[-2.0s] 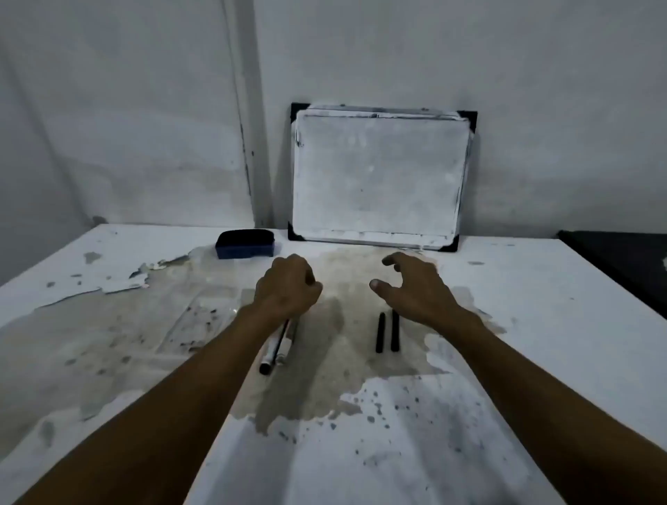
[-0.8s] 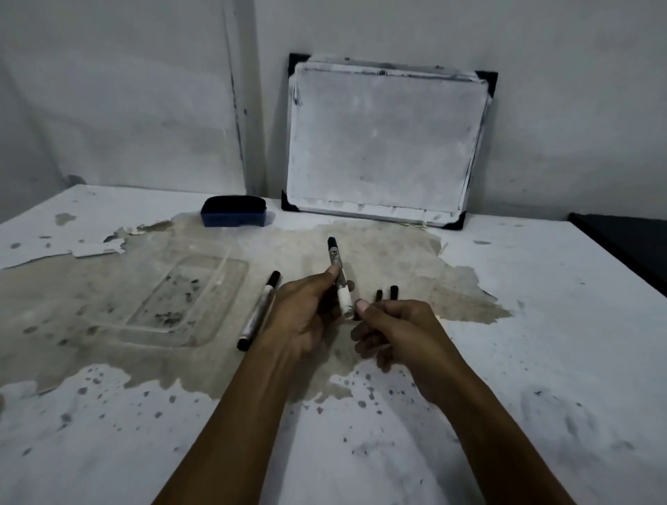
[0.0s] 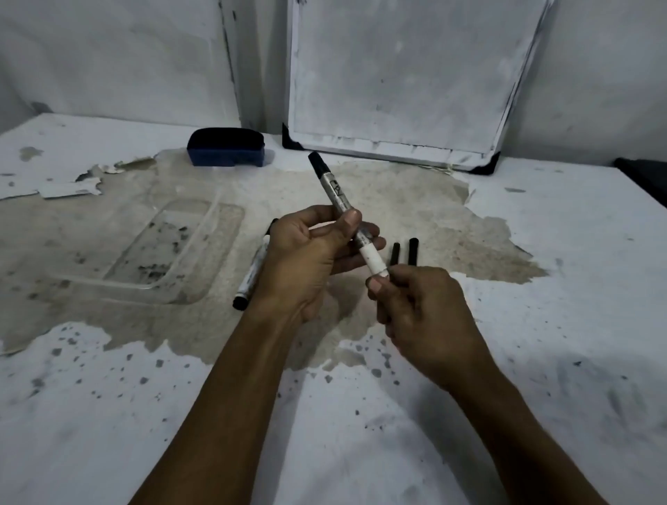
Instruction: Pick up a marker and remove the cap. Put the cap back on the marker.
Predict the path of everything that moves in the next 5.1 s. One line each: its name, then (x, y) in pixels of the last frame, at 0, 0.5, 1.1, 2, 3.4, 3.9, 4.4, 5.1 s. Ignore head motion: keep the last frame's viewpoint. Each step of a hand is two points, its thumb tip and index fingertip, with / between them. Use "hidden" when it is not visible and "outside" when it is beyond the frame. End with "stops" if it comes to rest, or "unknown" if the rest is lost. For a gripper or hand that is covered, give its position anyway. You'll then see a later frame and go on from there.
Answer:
gray and white marker: (347, 213) (348, 218) (334, 230) (346, 234) (323, 227) (330, 228) (331, 229) (343, 233)
whitish marker end cap: (384, 276) (385, 277) (425, 270) (476, 282) (472, 287) stops
left hand: (356, 213)/(361, 219) (355, 213)/(362, 219) (343, 223)/(350, 232) (362, 237)/(353, 237) (341, 223)/(329, 224) (339, 217)/(344, 232) (339, 219)/(345, 231) (349, 221)/(360, 236)
right hand: (372, 275)/(373, 303) (386, 258)/(367, 294) (412, 272)/(414, 270) (452, 283)/(482, 259) (445, 284)/(481, 252) (374, 285)/(396, 255) (385, 277)/(401, 246) (401, 260)/(403, 245)

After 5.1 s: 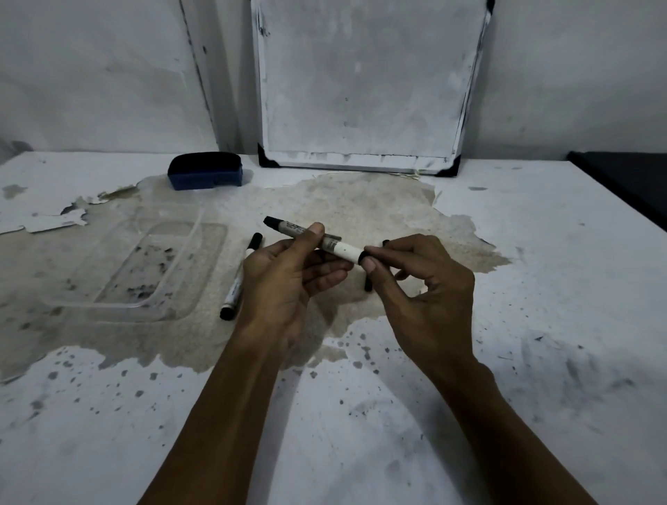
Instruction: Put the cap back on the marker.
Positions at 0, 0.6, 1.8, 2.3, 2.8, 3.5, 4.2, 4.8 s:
gray and white marker: (315, 238) (312, 244) (309, 262) (303, 248) (305, 247) (297, 250) (299, 255) (306, 243)
left hand: (320, 228)/(331, 240) (329, 241)/(320, 242) (321, 252)/(315, 262) (312, 237)/(316, 252) (315, 237)/(316, 251) (309, 242)/(306, 253) (310, 248)/(305, 259) (311, 233)/(314, 249)
right hand: (369, 258)/(368, 245) (405, 246)/(408, 231) (390, 265)/(387, 254) (347, 296)/(359, 267) (354, 281)/(360, 270) (386, 269)/(392, 256) (369, 284)/(373, 266) (349, 282)/(362, 261)

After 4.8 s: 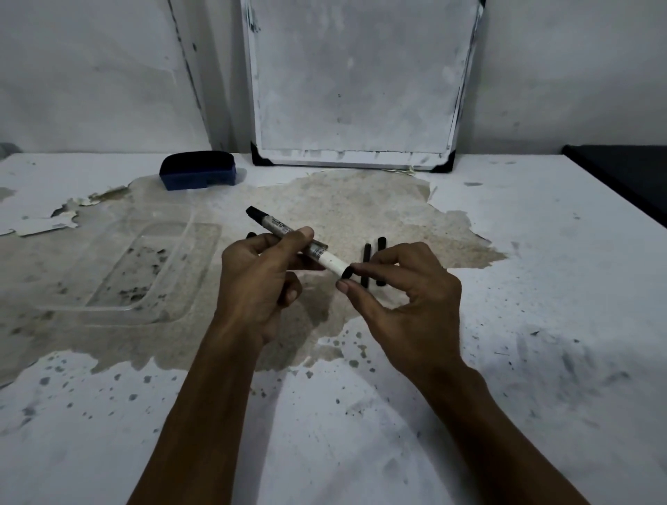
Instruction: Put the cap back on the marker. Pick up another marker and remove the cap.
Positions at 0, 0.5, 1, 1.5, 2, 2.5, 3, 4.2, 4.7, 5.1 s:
gray and white marker: (299, 242) (298, 237) (304, 244) (280, 229) (288, 232) (190, 209) outside (205, 221) (281, 212) (279, 204)
thick black ink cartridge: hidden hidden hidden (345, 269) (360, 272) (308, 258) (153, 224) (128, 277) stops
thick black ink cartridge: (381, 260) (381, 260) (381, 260) (381, 260) (381, 260) (381, 260) (381, 260) (381, 260) (386, 234) (360, 211)
left hand: (305, 231)/(308, 248) (304, 226)/(307, 243) (326, 245)/(315, 243) (297, 228)/(296, 235) (301, 226)/(304, 235) (209, 200)/(211, 207) outside (221, 207)/(229, 221) (292, 202)/(303, 212) (286, 193)/(300, 197)
right hand: (343, 280)/(356, 259) (349, 275)/(351, 265) (388, 257)/(390, 249) (374, 266)/(379, 258) (349, 278)/(358, 262) (329, 272)/(332, 261) (159, 237)/(163, 243) (384, 253)/(387, 256) (382, 243)/(400, 251) (359, 222)/(366, 208)

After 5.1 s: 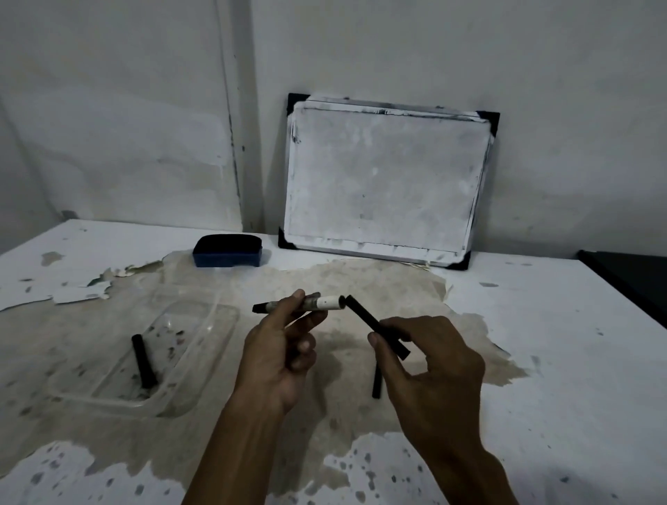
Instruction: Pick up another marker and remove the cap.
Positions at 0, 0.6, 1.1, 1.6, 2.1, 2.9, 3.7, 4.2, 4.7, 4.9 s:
gray and white marker: (299, 305) (298, 313) (328, 332) (329, 334) (333, 341) (326, 346) (341, 353) (328, 363) (387, 366) (436, 381)
whitish marker end cap: (456, 387) (456, 387) (456, 387) (456, 387) (456, 387) (444, 378) (394, 368) (371, 381) (393, 372) hidden
thick black ink cartridge: (377, 327) (376, 335) (390, 353) (376, 319) hidden hidden hidden hidden hidden hidden
left hand: (307, 294)/(319, 300) (306, 300)/(318, 308) (337, 310)/(346, 323) (332, 312)/(346, 318) (338, 315)/(351, 326) (331, 318)/(345, 327) (348, 324)/(354, 335) (347, 327)/(351, 334) (370, 336)/(364, 324) (339, 326)/(343, 326)
right hand: (376, 336)/(383, 325) (385, 343)/(388, 333) (370, 354)/(380, 333) (355, 354)/(375, 324) (346, 364)/(369, 324) (445, 373)/(439, 369) (376, 378)/(391, 353) (370, 381)/(374, 368) (381, 367)/(385, 372) (423, 371)/(441, 389)

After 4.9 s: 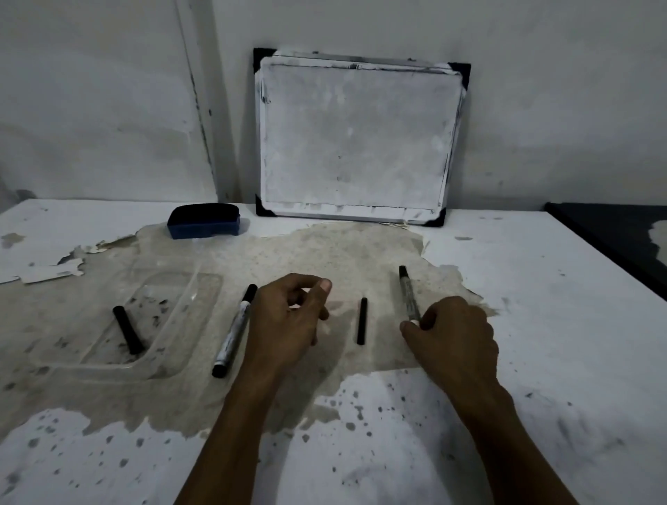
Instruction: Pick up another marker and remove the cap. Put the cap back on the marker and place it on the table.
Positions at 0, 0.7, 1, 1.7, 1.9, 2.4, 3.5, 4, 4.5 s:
white marker with black cap: (235, 330) (239, 296) (256, 297) (312, 289) (312, 293) (309, 299) (287, 293) (283, 295) (280, 291)
black marker end cap: (219, 371) hidden hidden hidden hidden (345, 339) (400, 353) hidden hidden
left hand: (323, 279)/(326, 280) (253, 314)/(235, 305) (258, 301)/(251, 299) (309, 288)/(322, 285) (308, 291)/(321, 290) (317, 290)/(311, 289) (300, 277)/(302, 292) (307, 284)/(297, 294) (300, 281)/(293, 292)
right hand: (404, 316)/(421, 331) (396, 307)/(425, 303) (375, 304)/(389, 291) (333, 324)/(334, 359) (327, 328)/(336, 361) (330, 332)/(337, 330) (381, 338)/(406, 343) (367, 325)/(409, 338) (370, 317)/(396, 328)

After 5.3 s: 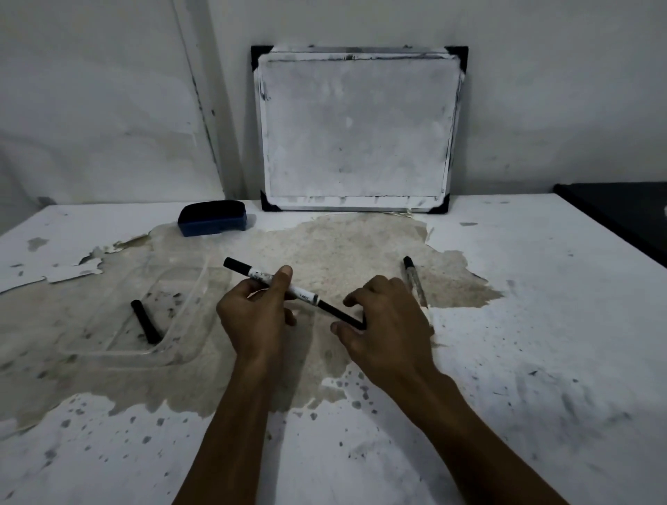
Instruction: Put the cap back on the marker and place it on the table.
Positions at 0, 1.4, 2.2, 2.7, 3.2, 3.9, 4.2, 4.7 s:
white marker with black cap: (272, 281) (4, 302) (217, 266) (293, 278) (289, 273) (308, 268) (304, 271) (307, 282)
thin black ink cartridge: (367, 304) (367, 304) (367, 304) (353, 282) (345, 276) hidden hidden hidden
black marker end cap: hidden (389, 341) (389, 341) (389, 341) (389, 341) (389, 341) (389, 341) (380, 317)
thin black ink cartridge: (341, 315) (134, 298) (153, 308) stops
left hand: (284, 265)/(287, 282) (10, 272)/(34, 304) (221, 245)/(219, 252) (297, 262)/(308, 275) (295, 255)/(305, 271) (306, 256)/(319, 268) (302, 257)/(313, 270) (314, 267)/(323, 279)
right hand: (331, 322)/(343, 301) (145, 293)/(148, 278) (350, 282)/(367, 287) (352, 290)/(369, 294) (345, 286)/(349, 279) (317, 285)/(336, 237) (365, 307)/(384, 298) (365, 315)/(377, 310)

